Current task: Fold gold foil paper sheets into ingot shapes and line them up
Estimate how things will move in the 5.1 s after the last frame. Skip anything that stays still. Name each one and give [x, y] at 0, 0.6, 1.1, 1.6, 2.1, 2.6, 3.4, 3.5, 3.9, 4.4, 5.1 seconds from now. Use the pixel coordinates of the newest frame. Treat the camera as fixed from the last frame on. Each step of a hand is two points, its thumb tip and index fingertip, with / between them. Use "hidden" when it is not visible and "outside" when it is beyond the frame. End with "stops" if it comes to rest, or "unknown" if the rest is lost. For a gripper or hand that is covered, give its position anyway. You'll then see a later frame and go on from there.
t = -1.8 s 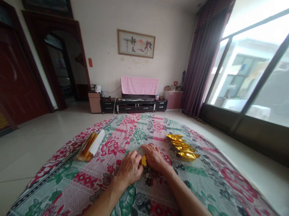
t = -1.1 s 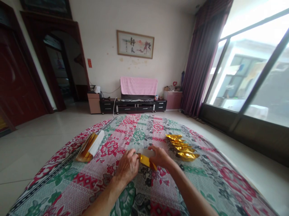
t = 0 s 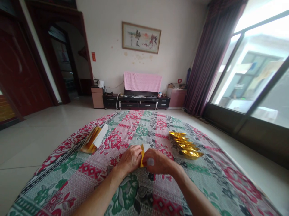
left hand: [141, 154]/[143, 157] [136, 159]/[141, 160] [138, 159]/[143, 162] [138, 160]/[141, 163] [137, 162]/[141, 165] [140, 161]/[142, 164] [142, 160]/[142, 163] stops
right hand: [150, 165]/[144, 165] [149, 170]/[144, 167] [149, 171]/[144, 168] [145, 167]/[142, 166] [145, 165]/[144, 168] [150, 170]/[145, 168] [150, 166]/[149, 170] [150, 168]/[148, 170] [152, 169]/[149, 172] [153, 169]/[149, 172] [154, 167]/[148, 169]

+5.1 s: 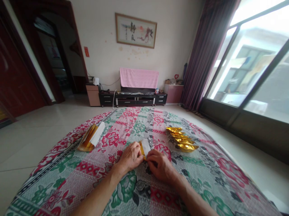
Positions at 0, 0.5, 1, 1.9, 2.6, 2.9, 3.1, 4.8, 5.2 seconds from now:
gold foil paper sheet with white backing: [144, 148] [144, 148] [144, 147] [144, 148] [144, 148] [144, 149] [143, 148] [146, 156] [145, 155]
right hand: [151, 162]/[146, 164] [151, 164]/[144, 165] [150, 165]/[143, 165] [147, 162]/[144, 164] [147, 162]/[144, 164] [147, 162]/[144, 163] [146, 164]/[140, 161] [141, 141]/[139, 142] [144, 146]/[141, 143]

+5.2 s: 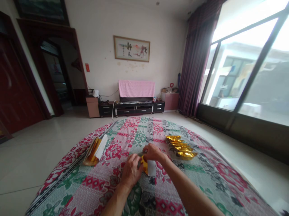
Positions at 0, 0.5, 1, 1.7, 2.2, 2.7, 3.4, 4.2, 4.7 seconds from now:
gold foil paper sheet with white backing: [147, 166] [149, 160] [152, 162] [149, 164] [148, 160] stops
left hand: [141, 164]/[142, 162] [141, 162]/[144, 161] [142, 165]/[148, 162] [140, 166]/[147, 154] stops
right hand: [146, 156]/[143, 154] [156, 153]/[155, 154] [160, 157]/[159, 158] [153, 171]/[146, 166] [150, 168]/[144, 162] [148, 169]/[147, 169] [151, 163]/[151, 168] [152, 163]/[152, 167] [152, 163]/[152, 164]

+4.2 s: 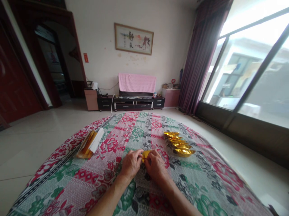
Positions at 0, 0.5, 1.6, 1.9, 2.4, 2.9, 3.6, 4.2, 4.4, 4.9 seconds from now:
left hand: [140, 158]/[143, 151] [140, 157]/[144, 150] [138, 158]/[142, 150] [138, 158]/[142, 150] [139, 158]/[143, 150] [139, 158]/[143, 150] [142, 159]/[144, 150] [144, 159]/[146, 157] stops
right hand: [148, 159]/[148, 162] [148, 159]/[148, 160] [146, 160]/[144, 160] [147, 160]/[144, 160] [145, 159]/[145, 159] [148, 162]/[145, 159] [149, 162]/[145, 159] [152, 156]/[148, 154] [156, 151]/[152, 150] [158, 148]/[154, 149]

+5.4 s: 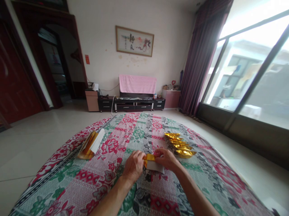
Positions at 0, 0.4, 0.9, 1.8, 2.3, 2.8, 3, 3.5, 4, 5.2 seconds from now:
gold foil paper sheet with white backing: [153, 163] [153, 163] [154, 164] [148, 160] [147, 160] [147, 160] [147, 160] [147, 159] stops
left hand: [142, 159]/[146, 158] [143, 159]/[146, 163] [143, 159]/[146, 163] [141, 157]/[146, 152] [142, 160]/[147, 162] [142, 166]/[147, 165] [141, 169]/[147, 165] [142, 168]/[148, 162] [142, 169]/[150, 165] [148, 165]/[150, 166]
right hand: [157, 159]/[155, 155] [156, 160]/[154, 155] [157, 152]/[154, 156] [154, 155]/[152, 151] [153, 159]/[151, 160] [155, 165]/[152, 167] [155, 169]/[150, 170] [153, 170]/[150, 168] [153, 168]/[151, 169] [155, 166]/[152, 168]

